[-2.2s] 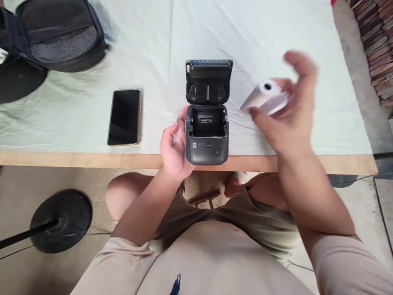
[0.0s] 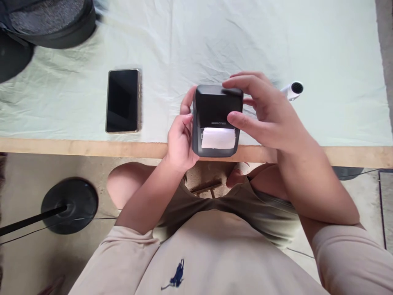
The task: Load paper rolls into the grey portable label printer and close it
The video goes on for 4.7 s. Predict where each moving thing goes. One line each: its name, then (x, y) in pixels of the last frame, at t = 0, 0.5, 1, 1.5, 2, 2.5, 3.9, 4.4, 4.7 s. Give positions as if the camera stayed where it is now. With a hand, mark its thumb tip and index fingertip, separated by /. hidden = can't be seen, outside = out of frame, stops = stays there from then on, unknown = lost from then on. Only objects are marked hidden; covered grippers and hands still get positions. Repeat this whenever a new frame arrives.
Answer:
white paper roll with narrow core: (218, 138) (220, 116) (229, 118) (268, 101) (248, 109) (249, 110) (254, 109) stops
white paper roll with wide black core: (292, 91) (292, 91) (292, 91) (292, 91) (292, 91) (292, 91) (290, 90) (324, 66) (245, 96)
left hand: (194, 110)/(194, 89) (187, 105)/(202, 90) (189, 102)/(205, 86) (184, 102)/(203, 91) (181, 100)/(203, 92) (183, 99)/(204, 92) (183, 97)/(205, 87) (183, 98)/(205, 88) (181, 99)/(205, 89)
right hand: (224, 122)/(217, 92) (257, 77)/(274, 88) (235, 126)/(229, 104) (249, 115)/(255, 100) (249, 114)/(244, 92) (251, 116)/(247, 92) (278, 97)/(296, 59) (289, 87)/(299, 36) (247, 108)/(233, 64)

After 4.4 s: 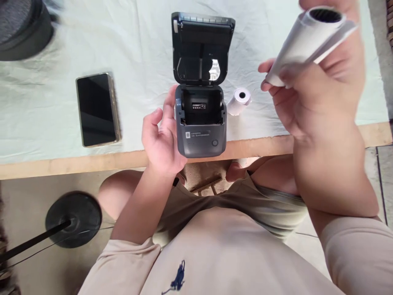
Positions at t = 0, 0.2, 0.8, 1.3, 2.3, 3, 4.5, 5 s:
grey portable label printer: (201, 112) (200, 113) (201, 113) (198, 113) (199, 121) (200, 121) (201, 116) (198, 113)
white paper roll with wide black core: (305, 45) (215, 91) (202, 106) (189, 121) (198, 142) (203, 144) (206, 117) (294, 64)
left hand: (156, 101)/(180, 86) (154, 102)/(180, 87) (163, 107)/(179, 87) (173, 109)/(175, 84) (177, 115)/(175, 83) (174, 112)/(172, 84) (165, 104)/(182, 89) (157, 102)/(176, 88)
right hand: (270, 74)/(274, 11) (224, 105)/(199, 56) (212, 107)/(205, 107) (199, 134)/(201, 139) (208, 111)/(197, 108) (213, 112)/(209, 111) (219, 119)/(204, 97) (269, 82)/(282, 64)

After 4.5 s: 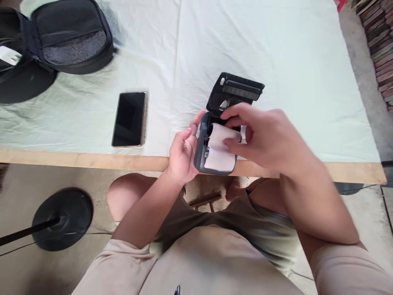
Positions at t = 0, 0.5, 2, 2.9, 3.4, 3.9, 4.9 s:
white paper roll with narrow core: (247, 129) (247, 129) (262, 115) (211, 137) (212, 136) (215, 141) (215, 155)
white paper roll with wide black core: (223, 137) (293, 108) hidden (275, 114) stops
left hand: (192, 122)/(205, 113) (185, 120)/(200, 111) (186, 119)/(202, 114) (207, 132)/(199, 112) (211, 139)/(199, 111) (213, 140)/(197, 109) (196, 131)/(197, 111)
right hand: (232, 139)/(222, 121) (274, 116)/(285, 104) (248, 126)/(247, 97) (216, 148)/(213, 156) (217, 156)/(207, 162) (256, 118)/(255, 69) (225, 149)/(220, 121)

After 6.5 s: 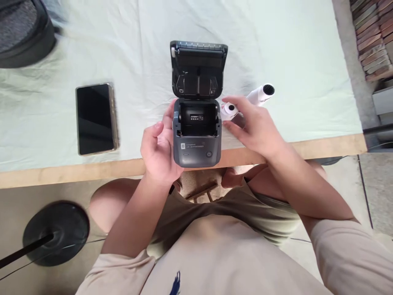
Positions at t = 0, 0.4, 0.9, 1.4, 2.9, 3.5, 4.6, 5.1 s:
grey portable label printer: (197, 124) (197, 123) (197, 123) (200, 124) (199, 125) (200, 133) (201, 127) (204, 128)
white paper roll with wide black core: (260, 95) (259, 94) (272, 82) (269, 83) (199, 135) (201, 156) (201, 132) (207, 134)
left hand: (161, 113)/(178, 104) (160, 113)/(178, 102) (159, 113)/(178, 104) (180, 121)/(183, 102) (195, 140)/(177, 101) (186, 133)/(175, 94) (170, 123)/(178, 98) (172, 125)/(183, 103)
right hand: (228, 123)/(222, 104) (245, 106)/(253, 76) (268, 86)/(270, 68) (237, 108)/(251, 29) (209, 105)/(205, 96) (207, 132)/(196, 120) unknown

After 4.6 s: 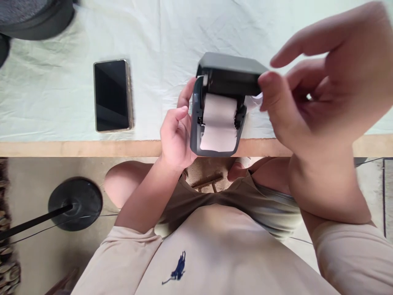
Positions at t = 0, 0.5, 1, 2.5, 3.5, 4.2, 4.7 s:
white paper roll with narrow core: (255, 94) (255, 94) (255, 94) (306, 56) (231, 99) (223, 107) (219, 112)
white paper roll with wide black core: (220, 113) (226, 117) (364, 46) hidden (291, 71) stops
left hand: (188, 101)/(197, 75) (190, 102)/(204, 79) (183, 98)/(200, 82) (175, 93)/(197, 79) (209, 110)/(198, 79) (205, 108)/(197, 77) (211, 114)/(193, 79)

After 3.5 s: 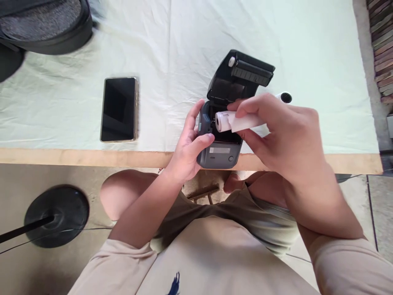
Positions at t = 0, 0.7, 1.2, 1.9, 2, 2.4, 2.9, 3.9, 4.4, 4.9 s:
grey portable label printer: (221, 127) (219, 126) (219, 125) (219, 132) (219, 132) (219, 131) (219, 126) (211, 120) stops
white paper roll with narrow core: (232, 121) (224, 126) (220, 129) (219, 152) (219, 152) (216, 149) (219, 127) (248, 113) (240, 117) (240, 117)
white paper roll with wide black core: (283, 99) (283, 99) (283, 99) (283, 99) (283, 99) (283, 99) (283, 99) (283, 99) (272, 102) (286, 102)
left hand: (212, 129)/(203, 100) (209, 127)/(201, 99) (215, 133)/(197, 100) (190, 119)/(202, 103) (191, 120)/(202, 103) (195, 119)/(200, 100) (191, 119)/(201, 104) (192, 118)/(194, 102) (192, 116)/(197, 102) (193, 116)/(198, 103)
right hand: (244, 124)/(236, 125) (234, 123)/(229, 133) (232, 121)/(223, 106) (216, 138)/(215, 107) (216, 138)/(215, 107) (229, 146)/(218, 104) (255, 108)/(267, 117) (239, 126)/(237, 113) (257, 117)/(270, 85) (294, 97)/(276, 92)

